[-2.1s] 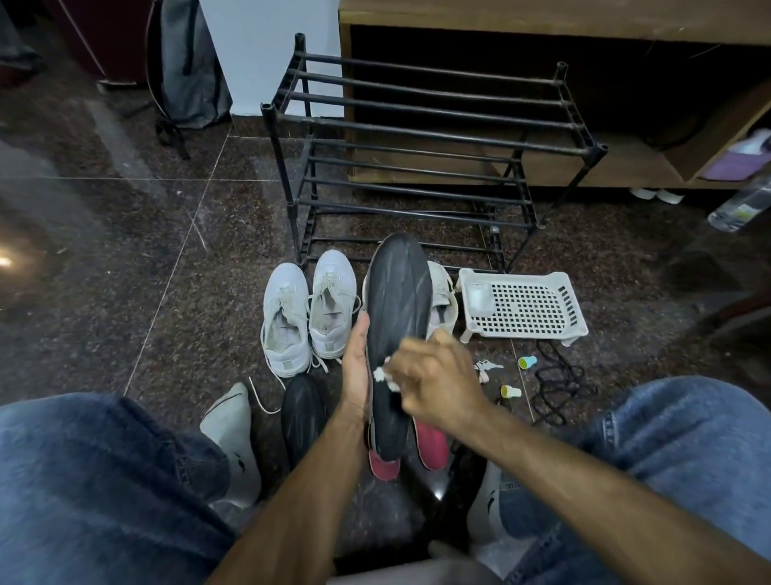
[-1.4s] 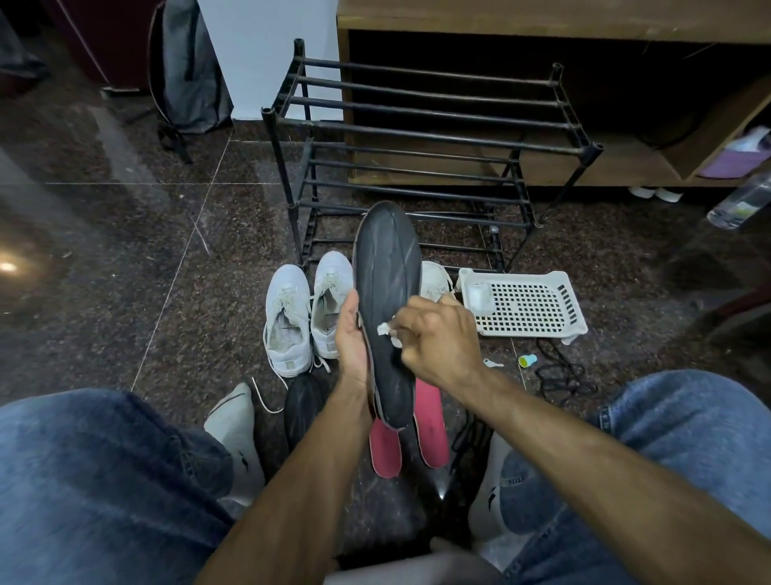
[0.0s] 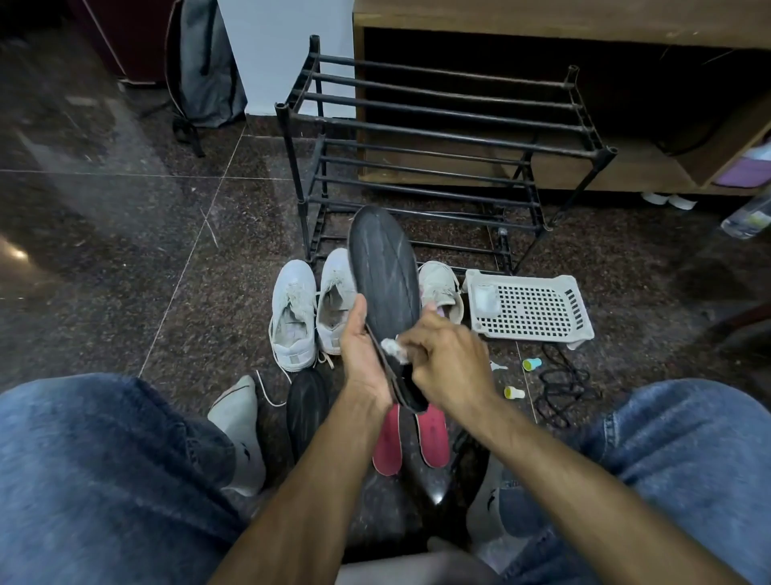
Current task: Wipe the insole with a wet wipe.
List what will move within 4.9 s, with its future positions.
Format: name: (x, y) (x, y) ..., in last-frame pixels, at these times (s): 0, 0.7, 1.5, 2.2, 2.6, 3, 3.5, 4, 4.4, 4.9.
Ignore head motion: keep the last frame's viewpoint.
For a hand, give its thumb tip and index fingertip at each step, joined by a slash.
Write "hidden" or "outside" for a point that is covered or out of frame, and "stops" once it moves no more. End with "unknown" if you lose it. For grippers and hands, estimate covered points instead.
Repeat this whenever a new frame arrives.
dark grey insole: (390, 308) (379, 293) (434, 321) (404, 310) (417, 335) (425, 338) (425, 339) (430, 342) (428, 341) (428, 349)
white wet wipe: (394, 350) (393, 359) (425, 268) (398, 339) (421, 302) (436, 255) (439, 251) (433, 262) (425, 272) (415, 277)
left hand: (366, 296)/(420, 298) (354, 288)/(407, 285) (417, 315)/(447, 318) (380, 277)/(435, 292) (407, 299)/(449, 314) (417, 303)/(462, 322) (423, 301)/(461, 323) (417, 292)/(471, 323) (408, 284)/(466, 317) (409, 291)/(468, 320)
right hand: (410, 350)/(392, 345) (410, 368)/(396, 360) (443, 265)/(427, 260) (429, 361)/(411, 351) (441, 301)/(426, 300) (451, 255)/(439, 251) (453, 251)/(444, 246) (450, 263)/(437, 258) (442, 272)/(430, 269) (427, 282)/(418, 289)

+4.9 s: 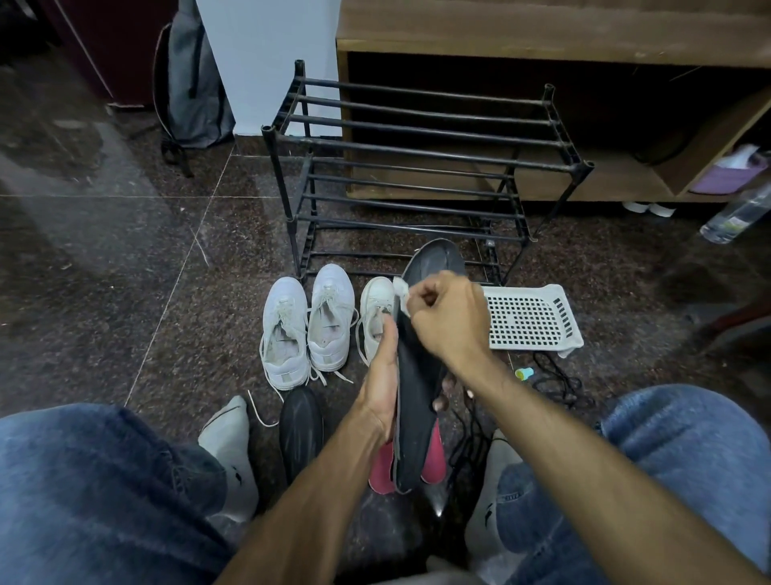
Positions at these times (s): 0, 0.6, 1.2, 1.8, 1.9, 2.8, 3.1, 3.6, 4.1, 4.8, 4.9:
dark grey insole: (418, 364) (420, 361) (408, 367) (403, 378) (408, 372) (390, 357) (402, 365) (406, 369) (413, 372) (420, 374) (423, 376)
white wet wipe: (402, 293) (414, 285) (395, 330) (394, 353) (398, 343) (401, 366) (403, 332) (405, 348) (404, 333) (415, 327) (424, 309)
left hand: (397, 307)/(456, 334) (386, 309)/(457, 338) (380, 311)/(445, 342) (379, 316)/(434, 354) (376, 312)/(442, 363) (354, 310)/(421, 332) (373, 316)/(423, 327) (371, 315)/(437, 339) (384, 314)/(453, 359) (387, 320)/(459, 362) (392, 318)/(463, 350)
right hand: (414, 298)/(406, 305) (429, 286)/(420, 293) (410, 333)/(400, 341) (405, 356)/(395, 366) (410, 346)/(400, 351) (405, 374)/(386, 344) (419, 344)/(376, 293) (402, 332)/(402, 333) (401, 310)/(399, 315) (419, 305)/(422, 314) (430, 286)/(430, 294)

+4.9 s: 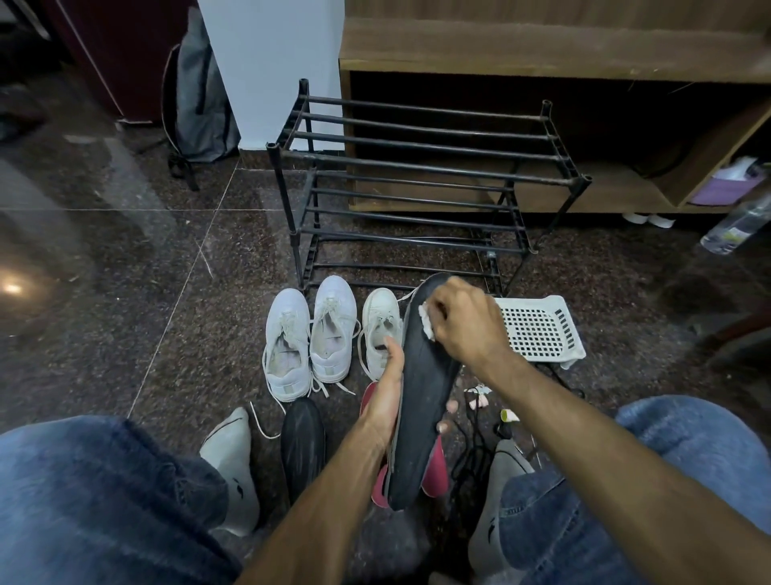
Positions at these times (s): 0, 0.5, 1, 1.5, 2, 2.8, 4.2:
dark grey insole: (424, 388) (399, 415) (408, 433) (415, 440) (408, 443) (407, 430) (405, 406)
white wet wipe: (425, 321) (387, 382) (407, 338) (418, 346) (413, 366) (410, 372) hidden
left hand: (393, 330)/(464, 362) (374, 331)/(412, 340) (397, 341)/(430, 352) (406, 347)/(439, 354) (403, 352)/(439, 359) (393, 339)/(431, 345) (403, 326)/(438, 345)
right hand: (431, 299)/(431, 307) (394, 389)/(383, 380) (408, 332)/(401, 327) (421, 340)/(413, 336) (417, 359)/(409, 353) (417, 369)/(409, 369) (438, 431)/(431, 423)

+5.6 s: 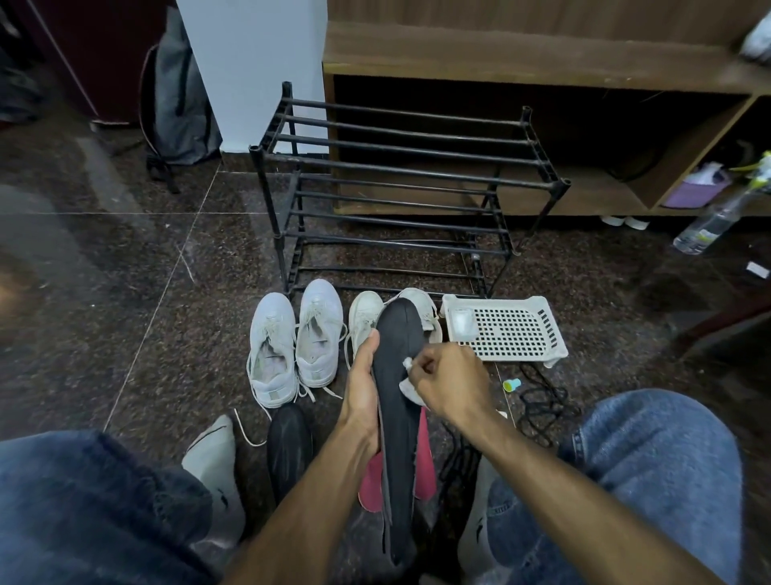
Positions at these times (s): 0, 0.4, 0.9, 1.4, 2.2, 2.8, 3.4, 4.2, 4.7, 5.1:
dark grey insole: (400, 423) (396, 426) (391, 431) (397, 437) (394, 437) (397, 444) (382, 432) (391, 441) stops
white wet wipe: (411, 385) (410, 392) (405, 367) (414, 338) (416, 356) (421, 347) (393, 399) (412, 336) (417, 335) (408, 349)
left hand: (384, 333)/(419, 345) (376, 335)/(412, 342) (382, 335)/(413, 340) (387, 339)/(416, 346) (393, 343)/(420, 347) (398, 347)/(424, 350) (369, 340)/(402, 340) (392, 340)/(426, 343) (392, 344)/(426, 347) (386, 347)/(421, 350)
right hand: (414, 367)/(411, 375) (413, 370)/(409, 379) (408, 352)/(403, 358) (415, 322)/(411, 327) (413, 340)/(412, 347) (426, 332)/(419, 336) (396, 384)/(390, 391) (416, 323)/(418, 329) (420, 322)/(421, 328) (413, 335)/(407, 337)

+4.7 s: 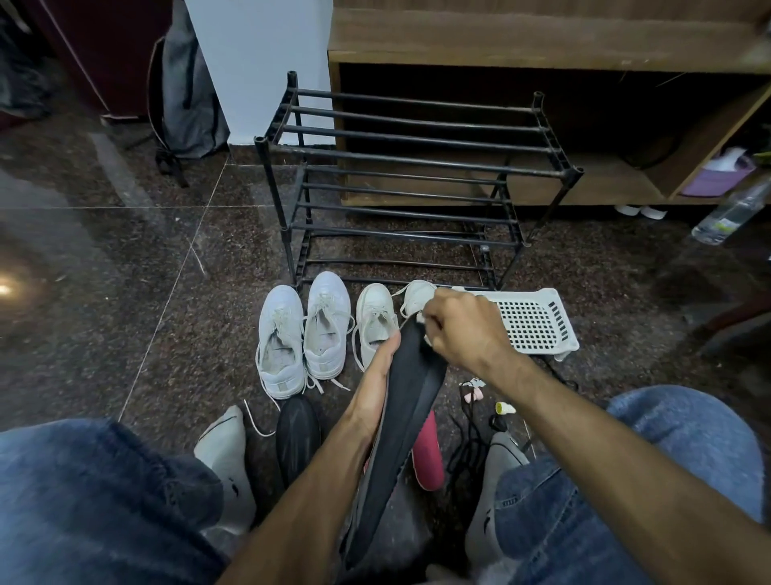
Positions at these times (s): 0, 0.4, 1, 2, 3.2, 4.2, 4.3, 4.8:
dark grey insole: (395, 434) (392, 434) (374, 403) (377, 346) (332, 428) (325, 408) stops
black insole: (296, 445) (296, 445) (296, 445) (296, 445) (296, 445) (301, 419) (316, 392) (379, 368)
white wet wipe: (424, 328) (415, 342) (396, 406) (389, 357) (415, 460) (397, 450) (383, 420) (391, 383)
left hand: (398, 336)/(433, 340) (392, 340)/(427, 343) (345, 320)/(392, 324) (356, 322)/(400, 318) (333, 455)/(340, 448) (291, 425)/(292, 432) (304, 401)/(303, 410) (365, 340)/(398, 342)
right hand: (427, 315)/(428, 321) (420, 328)/(414, 330) (393, 390)/(392, 396) (394, 346)/(389, 347) (410, 444)/(407, 453) (396, 438)/(391, 442) (382, 412)/(378, 412) (394, 365)/(395, 360)

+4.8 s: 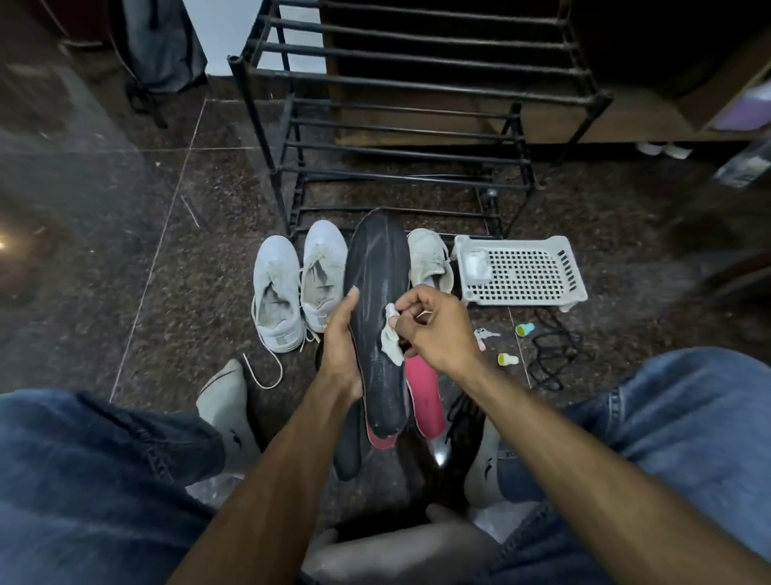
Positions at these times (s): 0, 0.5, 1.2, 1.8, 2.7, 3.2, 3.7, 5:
black insole: (378, 323) (372, 329) (382, 343) (388, 346) (390, 340) (387, 350) (386, 341) (369, 326)
white wet wipe: (392, 338) (373, 361) (377, 305) (381, 312) (398, 281) (381, 306) (395, 279) (385, 322)
left hand: (363, 293)/(399, 295) (345, 287)/(388, 291) (364, 287)/(414, 305) (376, 290)/(422, 317) (376, 278)/(426, 320) (378, 282)/(424, 332) (374, 282)/(423, 322) (362, 287)/(401, 288)
right hand: (395, 319)/(396, 314) (372, 353)/(361, 341) (383, 293)/(374, 290) (384, 299)/(377, 295) (405, 266)/(403, 273) (410, 330)/(409, 319) (405, 273)/(406, 275) (389, 309)/(388, 313)

